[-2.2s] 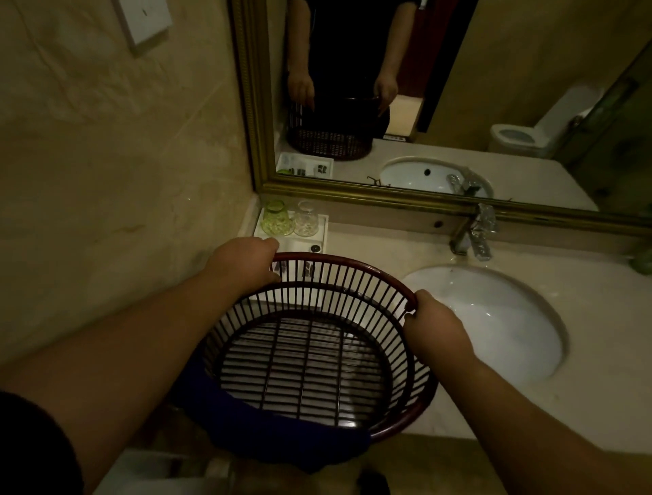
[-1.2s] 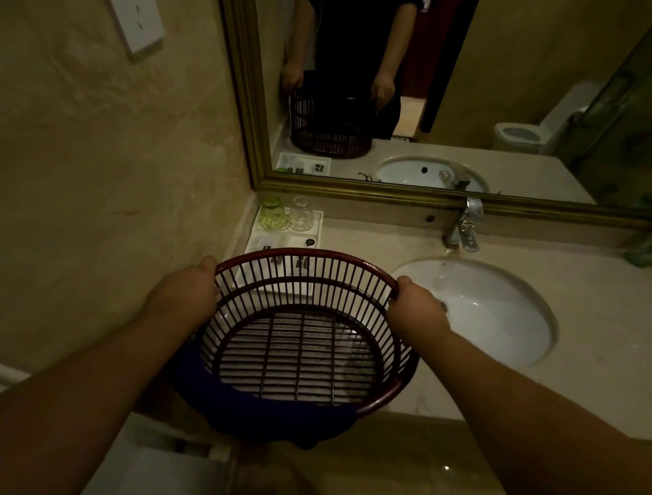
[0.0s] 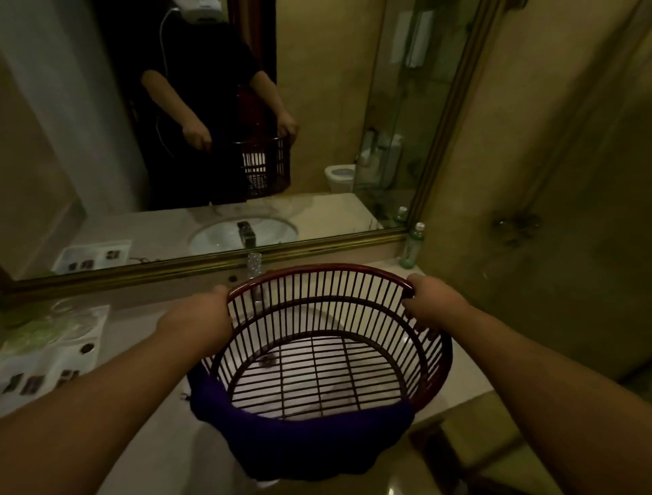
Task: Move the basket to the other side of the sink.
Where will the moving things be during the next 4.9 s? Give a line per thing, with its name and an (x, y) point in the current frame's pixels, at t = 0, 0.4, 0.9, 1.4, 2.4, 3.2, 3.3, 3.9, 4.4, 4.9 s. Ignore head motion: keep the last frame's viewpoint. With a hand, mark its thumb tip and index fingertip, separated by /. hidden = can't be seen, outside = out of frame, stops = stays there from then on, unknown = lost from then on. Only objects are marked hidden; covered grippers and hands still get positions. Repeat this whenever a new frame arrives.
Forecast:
dark red plastic basket: (324, 357) (359, 331) (368, 299) (372, 289) (374, 282) (376, 279) (376, 277) (381, 269) stops
purple towel: (301, 441) (338, 393) (372, 329) (387, 302) (389, 291) (389, 288) (391, 287) (402, 271) (390, 265) (404, 295)
left hand: (226, 318)/(224, 299) (273, 286)/(274, 263) (314, 259)/(309, 248) (332, 249)/(329, 241) (339, 243)/(336, 235) (346, 234)/(339, 230) (350, 233)/(341, 227) (382, 270)/(372, 266) (385, 243)/(379, 246) (379, 297)/(376, 274)
right hand: (404, 299)/(402, 297) (438, 278)/(434, 276) (428, 240)/(427, 239) (423, 233)/(419, 232) (423, 229)/(419, 228) (423, 228)/(424, 227) (425, 228)/(426, 225) (408, 244)/(410, 250) (399, 262)/(397, 256) (413, 280)/(412, 279)

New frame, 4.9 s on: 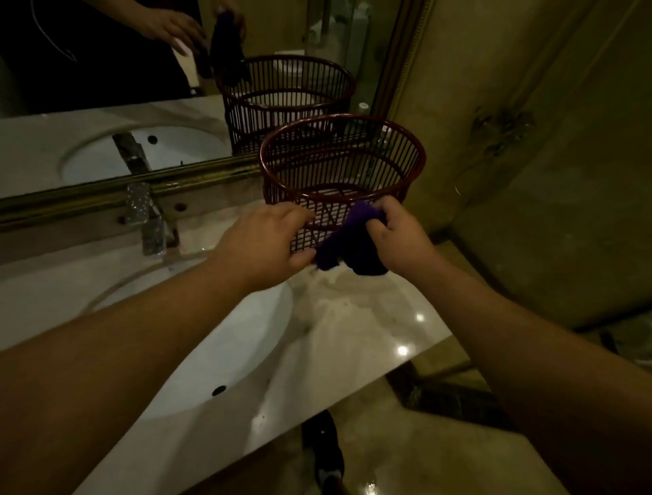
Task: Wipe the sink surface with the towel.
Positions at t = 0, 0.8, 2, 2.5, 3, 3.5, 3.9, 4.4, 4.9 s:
purple towel: (354, 241) (392, 306) (343, 335) (329, 365) (286, 385) (153, 449) outside (5, 492) outside
left hand: (314, 250)/(311, 213) (303, 394)/(270, 344) (306, 394)/(271, 346) (303, 397)/(269, 350) (219, 434)/(198, 379) outside outside outside outside
right hand: (368, 218)/(367, 216) (404, 308)/(403, 289) (338, 355)/(330, 326) (329, 392)/(320, 357) (284, 415)/(275, 379) (146, 489)/(130, 450) outside outside outside

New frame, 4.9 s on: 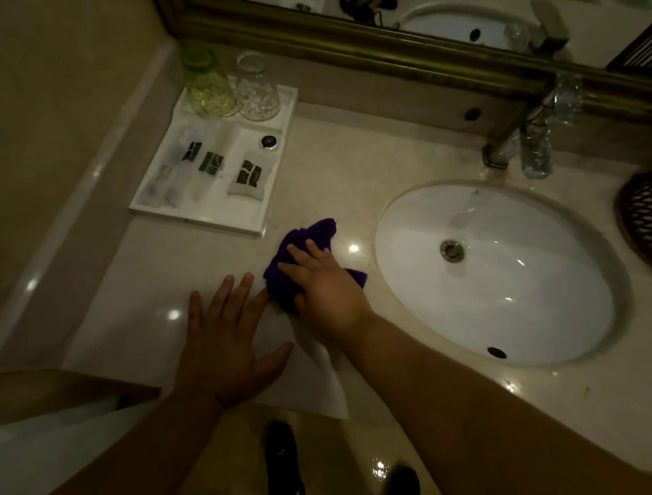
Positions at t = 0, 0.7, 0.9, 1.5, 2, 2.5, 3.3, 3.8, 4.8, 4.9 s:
purple towel: (306, 261) (344, 194) (341, 209) (373, 294) (400, 334) (379, 228) (246, 290) (256, 354) (338, 330) (341, 333)
left hand: (287, 343)/(264, 287) (287, 343)/(265, 287) (286, 344)/(264, 288) (287, 344)/(264, 288) (287, 344)/(266, 290) (286, 346)/(259, 284) (192, 333)/(171, 283) (191, 333)/(171, 285) (308, 352)/(297, 310) (312, 346)/(304, 312)
right hand: (297, 292)/(280, 257) (336, 223)/(324, 201) (335, 242)/(322, 218) (370, 333)/(352, 303) (399, 364)/(378, 341) (384, 209)/(373, 204) (230, 337)/(214, 305) (250, 407)/(229, 383) (361, 300)/(377, 298) (359, 320)/(377, 290)

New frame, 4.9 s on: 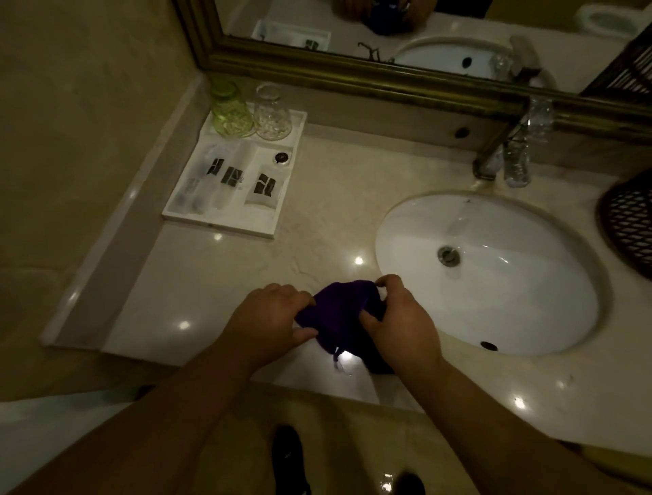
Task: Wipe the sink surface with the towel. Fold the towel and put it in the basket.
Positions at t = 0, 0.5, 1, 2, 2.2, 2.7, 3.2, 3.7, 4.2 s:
purple towel: (344, 320) (353, 316) (396, 281) (450, 277) (466, 291) (464, 301) (533, 270) outside outside
left hand: (319, 331)/(312, 303) (345, 331)/(327, 292) (385, 231)/(377, 248) (375, 253)/(385, 238) (388, 237)/(384, 236) (386, 226)/(381, 182) (423, 228)/(440, 225) outside outside
right hand: (360, 309)/(377, 283) (359, 270)/(356, 285) (409, 258)/(409, 254) (565, 238)/(532, 254) (567, 273)/(542, 235) (554, 290)/(550, 246) outside outside outside

